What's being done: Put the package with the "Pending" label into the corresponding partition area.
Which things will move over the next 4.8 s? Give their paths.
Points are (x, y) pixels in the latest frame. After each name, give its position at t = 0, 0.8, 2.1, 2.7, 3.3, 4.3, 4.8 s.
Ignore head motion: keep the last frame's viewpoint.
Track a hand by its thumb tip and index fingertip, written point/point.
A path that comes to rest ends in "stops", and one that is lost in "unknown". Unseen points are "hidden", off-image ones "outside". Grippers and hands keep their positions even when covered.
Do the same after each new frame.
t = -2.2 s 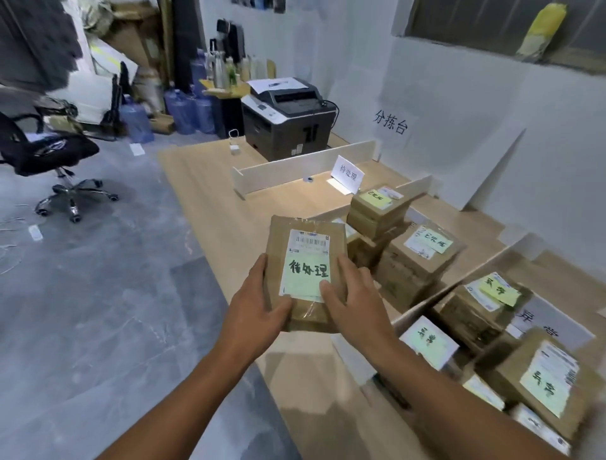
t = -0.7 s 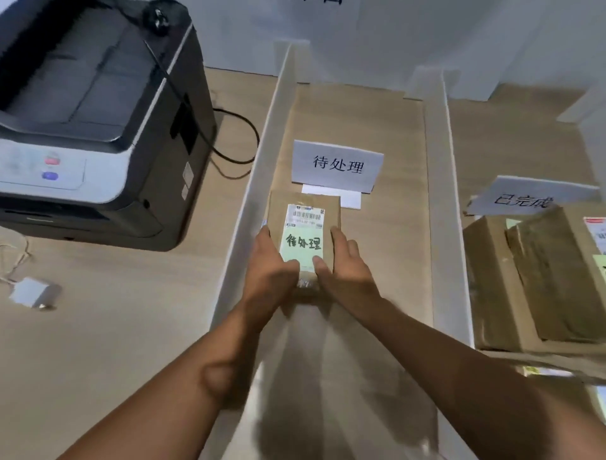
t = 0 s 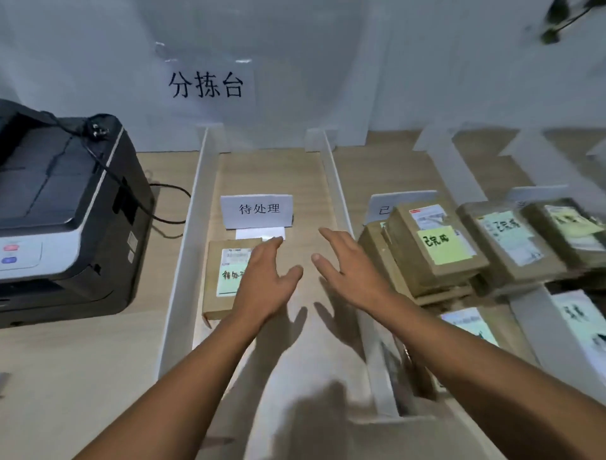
left hand: (297, 266)/(279, 237) outside outside outside outside outside unknown
right hand: (316, 253)/(322, 227) outside outside outside outside outside outside

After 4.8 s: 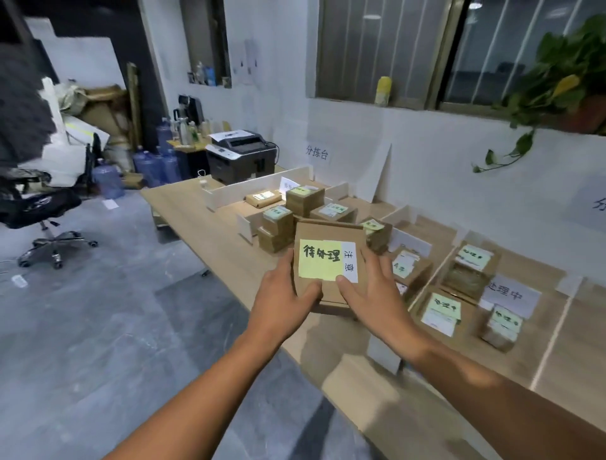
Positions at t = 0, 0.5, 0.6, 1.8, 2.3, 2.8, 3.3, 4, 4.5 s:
square cardboard box with yellow note: (329, 263) (220, 212) (220, 207) (262, 192) stops
left hand: (319, 280)/(312, 249) (205, 213)/(199, 198) (208, 206)/(203, 192) (250, 185)/(256, 179) (257, 183)/(259, 180) (289, 165)/(301, 162) (355, 238)/(381, 229) outside outside
right hand: (340, 276)/(354, 244) (224, 215)/(230, 203) (222, 207)/(233, 194) (256, 186)/(265, 182) (262, 180)/(272, 178) (295, 174)/(311, 169) (360, 249)/(394, 251) outside outside

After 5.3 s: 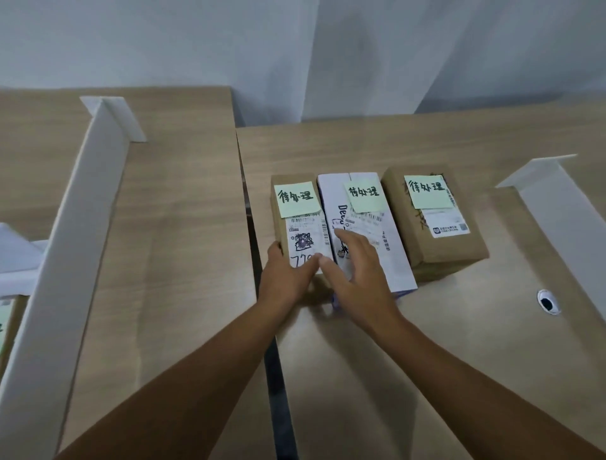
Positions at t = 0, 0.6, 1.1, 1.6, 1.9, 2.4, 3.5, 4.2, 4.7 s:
narrow cardboard box with green note and cartoon label: (301, 230) (272, 248) outside hidden hidden hidden hidden hidden hidden
left hand: (318, 255)/(286, 242) (283, 268)/(262, 244) outside unknown
right hand: (323, 255)/(334, 230) (278, 267)/(286, 234) (8, 368)/(29, 203) unknown

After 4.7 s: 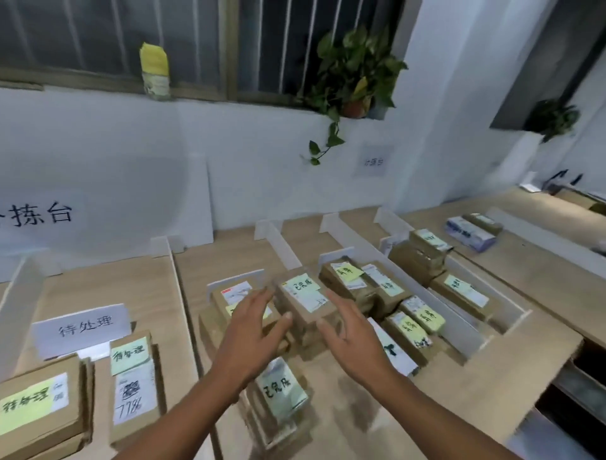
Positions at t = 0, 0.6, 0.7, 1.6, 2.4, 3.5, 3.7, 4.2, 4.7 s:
white and blue box with green note: (471, 232) (471, 232) (471, 232) (471, 232) (471, 232) (505, 231) (541, 213) outside outside
left hand: (288, 313)/(275, 286) outside/(580, 314) outside outside/(600, 257) (548, 231)/(524, 229) (520, 233)/(508, 228) (563, 219)/(556, 207) outside outside
right hand: (319, 318)/(326, 287) outside outside outside (562, 235)/(555, 230) (523, 231)/(517, 225) (561, 219)/(554, 208) outside outside

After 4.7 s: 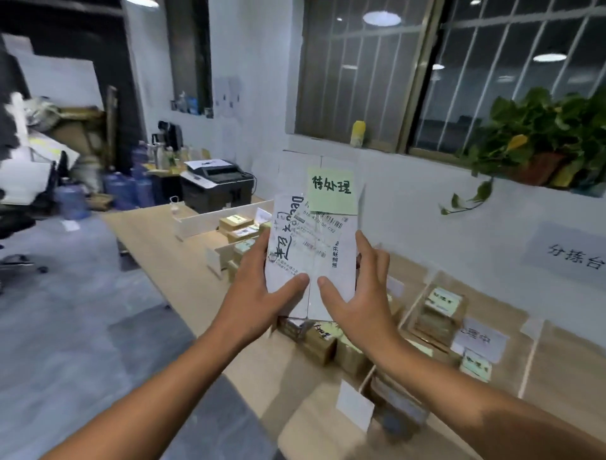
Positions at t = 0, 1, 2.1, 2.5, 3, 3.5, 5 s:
white and blue box with green note: (314, 237) (183, 197) (244, 222) stops
left hand: (305, 274)/(289, 226) (170, 196)/(165, 182) (233, 214)/(239, 211) (226, 196)/(232, 195) (192, 181)/(215, 177) (196, 215)/(229, 209) outside
right hand: (322, 278)/(356, 232) (182, 201)/(196, 189) (239, 221)/(252, 218) (235, 199)/(249, 197) (192, 185)/(210, 179) (176, 224)/(201, 220) unknown

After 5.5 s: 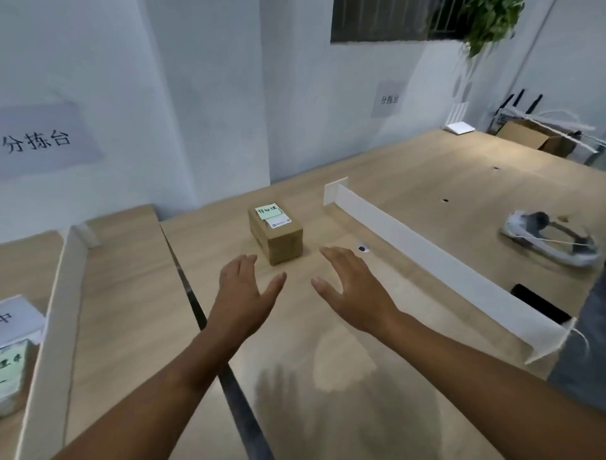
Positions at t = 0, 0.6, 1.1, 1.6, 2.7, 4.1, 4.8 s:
thick cardboard box with green note and QR label: (276, 231) (273, 228) (281, 254) (289, 254) hidden hidden hidden
left hand: (282, 273)/(254, 254) (274, 231)/(265, 225) (283, 257)/(266, 248) (316, 277)/(263, 258) unknown
right hand: (315, 277)/(322, 246) (285, 229)/(287, 217) (291, 254)/(296, 238) (320, 274)/(335, 213) unknown

